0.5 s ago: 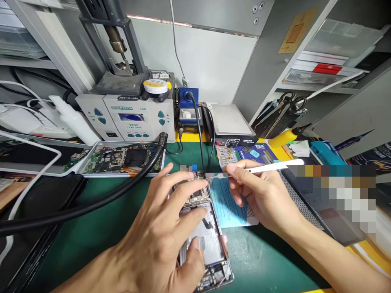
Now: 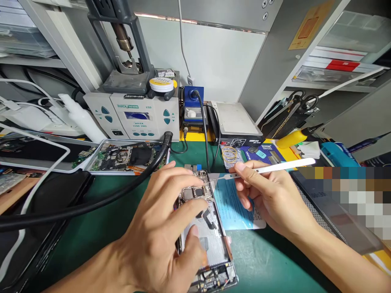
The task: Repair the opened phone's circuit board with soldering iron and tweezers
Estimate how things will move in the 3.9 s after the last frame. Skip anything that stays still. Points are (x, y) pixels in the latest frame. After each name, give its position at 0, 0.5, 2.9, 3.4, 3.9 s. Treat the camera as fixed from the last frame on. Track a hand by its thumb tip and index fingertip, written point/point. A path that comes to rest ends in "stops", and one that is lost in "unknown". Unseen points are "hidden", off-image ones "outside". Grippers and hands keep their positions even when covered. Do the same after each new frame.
silver metal tweezers: (269, 169) (254, 169) (229, 156) hidden (292, 206)
left hand: (193, 226)/(206, 211) (190, 227)/(196, 230) unknown
right hand: (235, 165)/(237, 183) (234, 171)/(238, 190) (236, 174)/(237, 185) (296, 157)/(290, 163) (275, 189)/(261, 172)

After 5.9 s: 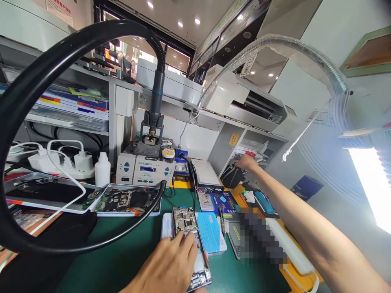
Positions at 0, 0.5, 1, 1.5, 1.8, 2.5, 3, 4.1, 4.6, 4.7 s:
blue-handled precision knife: hidden hidden hidden (250, 162) (252, 208) (247, 262) (237, 231) (209, 212) (208, 209) (207, 208)
left hand: (202, 285)/(195, 253) (204, 290)/(196, 254) (205, 287)/(196, 252) (204, 289)/(196, 250) (204, 286)/(196, 252) (202, 283)/(198, 258) (203, 283)/(198, 258) (204, 274)/(195, 254) stops

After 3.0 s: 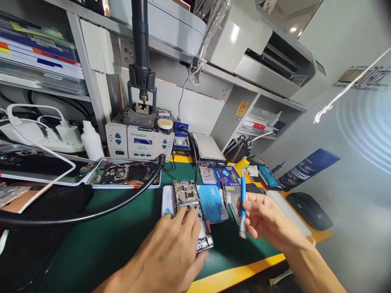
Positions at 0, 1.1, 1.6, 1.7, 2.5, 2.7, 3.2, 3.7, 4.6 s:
blue-handled precision knife: (243, 203) (212, 185) (211, 182) (210, 181) (212, 180) (210, 183) (213, 183) stops
left hand: (204, 248)/(200, 227) (206, 241)/(197, 224) (206, 243)/(197, 223) (205, 243)/(197, 222) (207, 235)/(200, 218) (206, 235)/(199, 219) (205, 239)/(199, 221) (209, 235)/(200, 218) (208, 235)/(201, 220)
right hand: (239, 202)/(245, 215) (199, 195)/(196, 197) (198, 193)/(197, 196) (197, 195)/(197, 196) (199, 191)/(199, 195) (198, 193)/(197, 196) (200, 195)/(198, 197) stops

